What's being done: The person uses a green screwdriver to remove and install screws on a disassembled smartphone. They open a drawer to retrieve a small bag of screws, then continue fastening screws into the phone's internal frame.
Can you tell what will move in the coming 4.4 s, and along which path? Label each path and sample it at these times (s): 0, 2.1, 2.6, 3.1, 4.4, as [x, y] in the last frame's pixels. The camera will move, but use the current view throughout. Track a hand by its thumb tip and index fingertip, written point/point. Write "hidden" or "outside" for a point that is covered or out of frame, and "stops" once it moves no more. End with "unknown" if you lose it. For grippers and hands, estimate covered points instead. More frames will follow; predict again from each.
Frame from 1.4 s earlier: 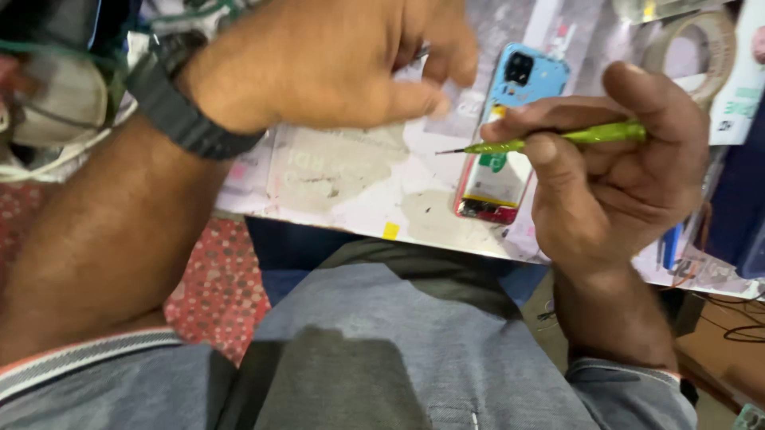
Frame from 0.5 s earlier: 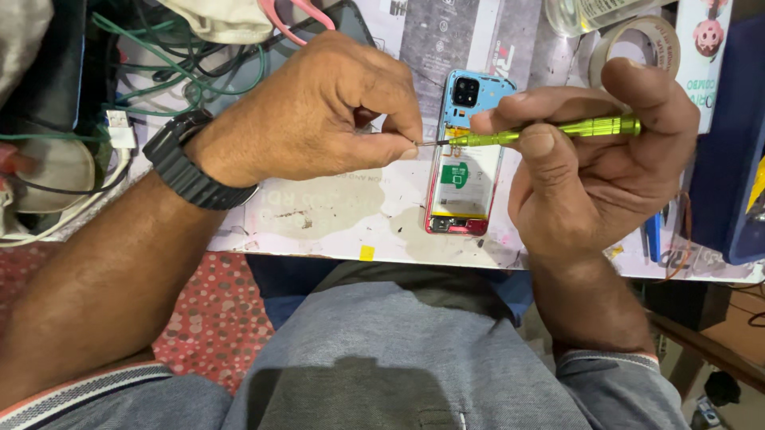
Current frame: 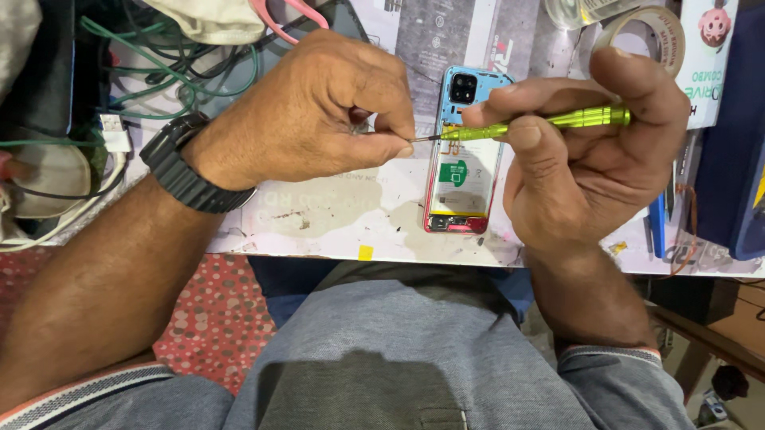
green screwdriver: [532, 125] [523, 258] [515, 260] [494, 250] [501, 249]
right hand: [525, 123]/[600, 73] [515, 250]/[561, 238] [504, 251]/[543, 238] [486, 255]/[511, 238] [502, 252]/[522, 236]

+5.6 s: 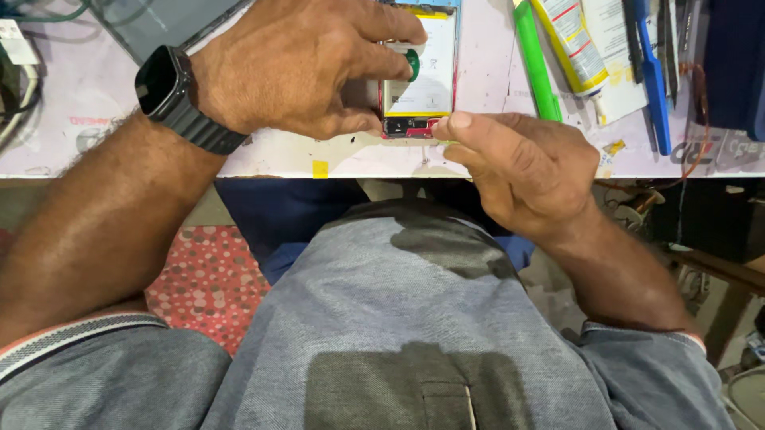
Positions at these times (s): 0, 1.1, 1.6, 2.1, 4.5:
green screwdriver: hidden [473, 135] [382, 73] outside outside
right hand: [447, 143]/[460, 113] [457, 128]/[486, 87] [376, 75]/[390, 1] outside outside

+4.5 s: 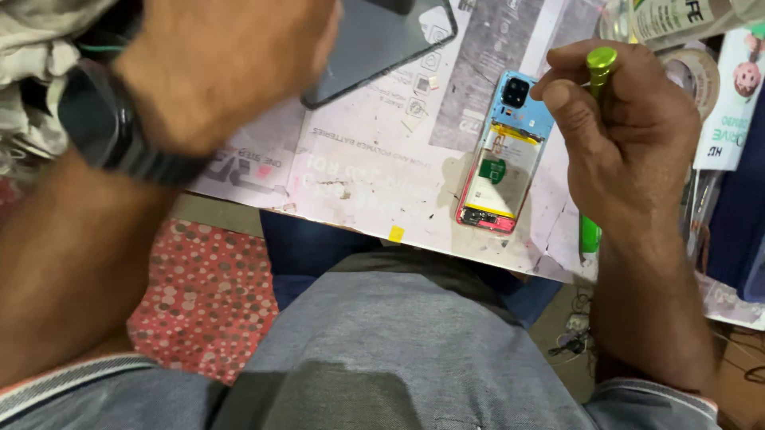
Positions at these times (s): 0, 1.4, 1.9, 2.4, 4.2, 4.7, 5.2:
green screwdriver: [598, 74] hidden [637, 185] [663, 202] [597, 161] [566, 173] [595, 164]
dark grey phone back cover: [373, 43] [373, 43] [377, 83] [381, 114] hidden hidden [304, 127]
right hand: [549, 88]/[560, 62] [552, 133]/[554, 122] [683, 198]/[630, 171] [700, 208]/[633, 185] [628, 142]/[589, 150] [606, 157]/[576, 161] [621, 163]/[589, 161]

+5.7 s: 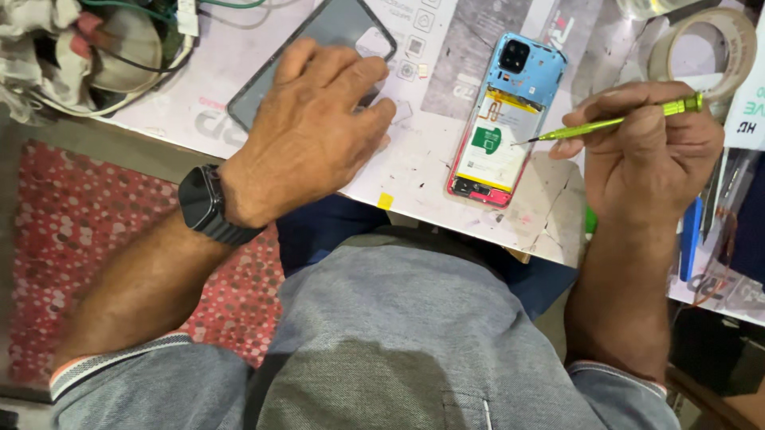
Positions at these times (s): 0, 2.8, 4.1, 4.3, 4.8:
green screwdriver: [612, 122] [708, 175] [651, 229] [643, 237] [597, 211]
dark grey phone back cover: [311, 67] [304, 117] [304, 117] [304, 117] hidden
right hand: [654, 120]/[610, 110] outside/[720, 176] [742, 219]/[731, 198] [649, 276]/[655, 257] [580, 248]/[574, 242]

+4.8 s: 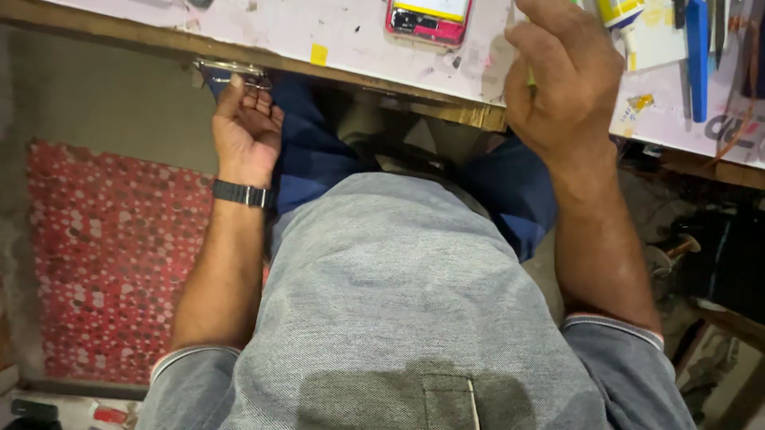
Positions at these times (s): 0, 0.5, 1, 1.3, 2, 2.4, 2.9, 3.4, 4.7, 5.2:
green screwdriver: [553, 17] [518, 22] [543, 18] [556, 15] [598, 8] stops
wooden drawer: [233, 62] [272, 79] [297, 103] [286, 120] stops
small black keypad phone with light keys: hidden [399, 55] [399, 55] [409, 86] [417, 127] stops
dark blue keypad phone: hidden hidden hidden hidden hidden hidden hidden hidden [388, 49] [373, 57]
small clear plastic bag: hidden hidden [341, 40] [341, 40] [292, 43] [274, 45] [292, 47] hidden hidden hidden
left hand: [235, 70]/[239, 84] [202, 104]/[229, 121] [227, 148]/[254, 151] [263, 191]/[262, 188] [309, 128]/[308, 74] [291, 107]/[279, 92] [322, 119]/[313, 104] [347, 54]/[348, 47] [283, 55]/[283, 61] [259, 67]/[253, 68]
right hand: [535, 54]/[519, 36] [533, 21]/[526, 3] [447, 110]/[442, 93] [437, 94]/[427, 80] [378, 91]/[383, 74] [290, 54]/[267, 53] [400, 128]/[377, 116] [428, 92]/[417, 90] [377, 25]/[389, 17] [363, 17]/[364, 34]

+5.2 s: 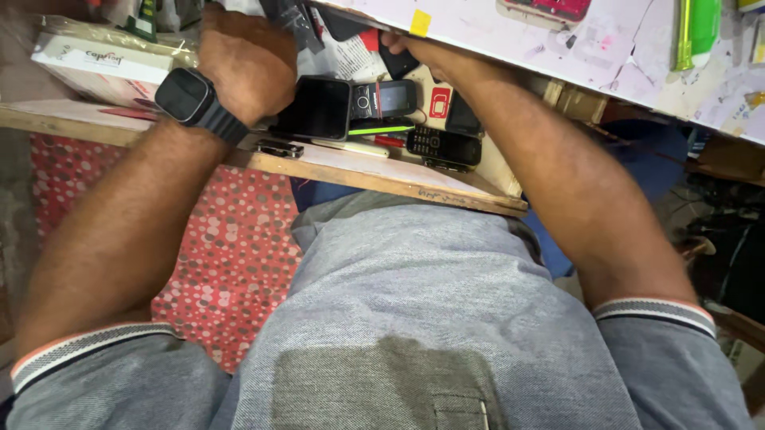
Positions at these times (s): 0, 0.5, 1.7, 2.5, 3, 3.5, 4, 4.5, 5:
wooden drawer: [299, 113] [299, 113] [295, 90] [312, 91] stops
large black keypad phone: [464, 113] [464, 113] [464, 113] [470, 86] [467, 110] [632, 79] [574, 79] [460, 156] hidden
dark blue keypad phone: [400, 57] hidden [424, 42] [383, 63] [386, 64] [490, 45] [513, 62] [551, 89] [551, 89]
flat yellow and white packet: hidden hidden hidden hidden hidden [455, 97] [461, 106] [423, 62] [394, 51]
left hand: [276, 60]/[269, 61] [335, 72]/[339, 70] [377, 67]/[389, 46] [368, 30]/[368, 33] [371, 55]/[366, 39] [422, 68]/[434, 65] [475, 88]/[477, 81] [421, 54]/[430, 39] [383, 25]/[389, 38]
right hand: [392, 12]/[391, 30] [380, 20]/[389, 17] [431, 212]/[415, 181] [495, 99]/[485, 87] [480, 107]/[484, 103] [629, 84]/[645, 93] [588, 108]/[601, 98] [484, 179]/[491, 158] [490, 61]/[492, 61]

